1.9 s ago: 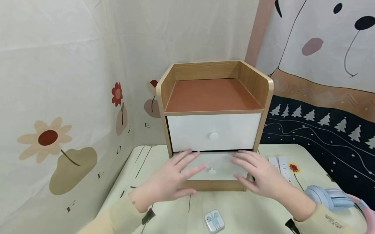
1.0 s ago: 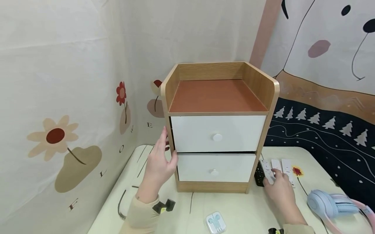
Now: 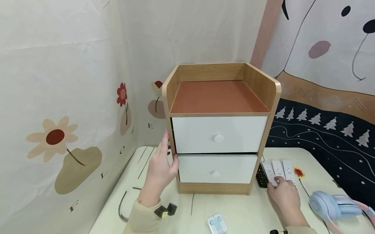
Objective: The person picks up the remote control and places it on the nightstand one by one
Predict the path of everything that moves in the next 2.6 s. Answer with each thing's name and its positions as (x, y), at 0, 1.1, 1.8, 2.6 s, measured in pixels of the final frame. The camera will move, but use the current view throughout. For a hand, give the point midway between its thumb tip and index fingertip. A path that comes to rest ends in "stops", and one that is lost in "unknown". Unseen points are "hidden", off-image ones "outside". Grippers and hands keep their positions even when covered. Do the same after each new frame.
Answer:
white remote control with red button: (269, 173) (275, 172) (283, 142) (265, 96)
right hand: (269, 181) (274, 179) (283, 154) (270, 114)

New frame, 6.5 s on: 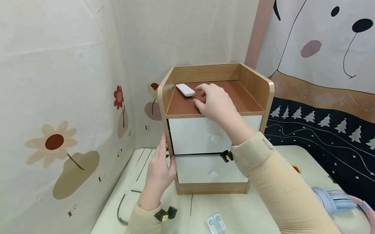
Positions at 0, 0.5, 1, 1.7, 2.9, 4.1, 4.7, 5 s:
slim white remote control: hidden hidden hidden hidden (276, 170) (276, 171) (272, 164) (268, 158)
right hand: (190, 96) (203, 106) (225, 117) (271, 141) (276, 171) (274, 180) (269, 172) (265, 166)

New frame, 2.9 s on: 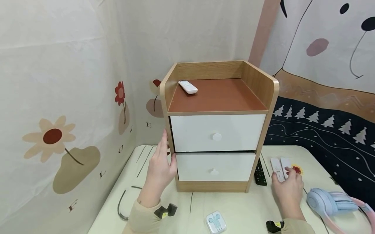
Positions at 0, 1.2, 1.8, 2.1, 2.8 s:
slim white remote control: (278, 170) (277, 171) (274, 164) (269, 158) (276, 118)
right hand: (277, 171) (275, 180) (270, 172) (267, 166) (268, 121)

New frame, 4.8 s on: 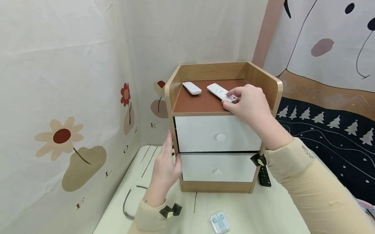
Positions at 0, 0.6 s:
slim white remote control: (221, 93) (210, 90)
right hand: (221, 99) (209, 96)

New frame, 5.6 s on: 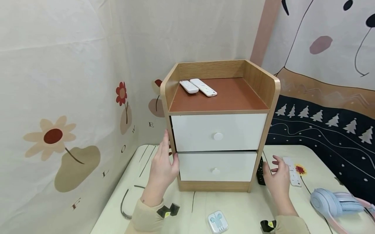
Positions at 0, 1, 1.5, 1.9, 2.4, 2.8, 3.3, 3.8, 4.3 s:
black remote control: (261, 173) (262, 171) (262, 173) (264, 172) (265, 166) (269, 155) (279, 128) (288, 91) (289, 70)
right hand: (266, 160) (259, 172) (258, 175) (258, 175) (260, 169) (263, 157) (272, 129) (284, 106) (285, 86)

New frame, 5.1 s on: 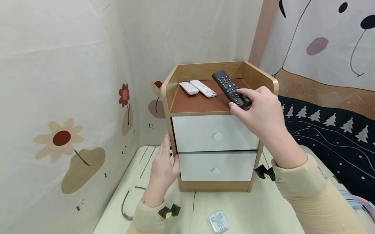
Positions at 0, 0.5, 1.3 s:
black remote control: (231, 89) (227, 92) (217, 89)
right hand: (230, 97) (225, 97) (213, 94)

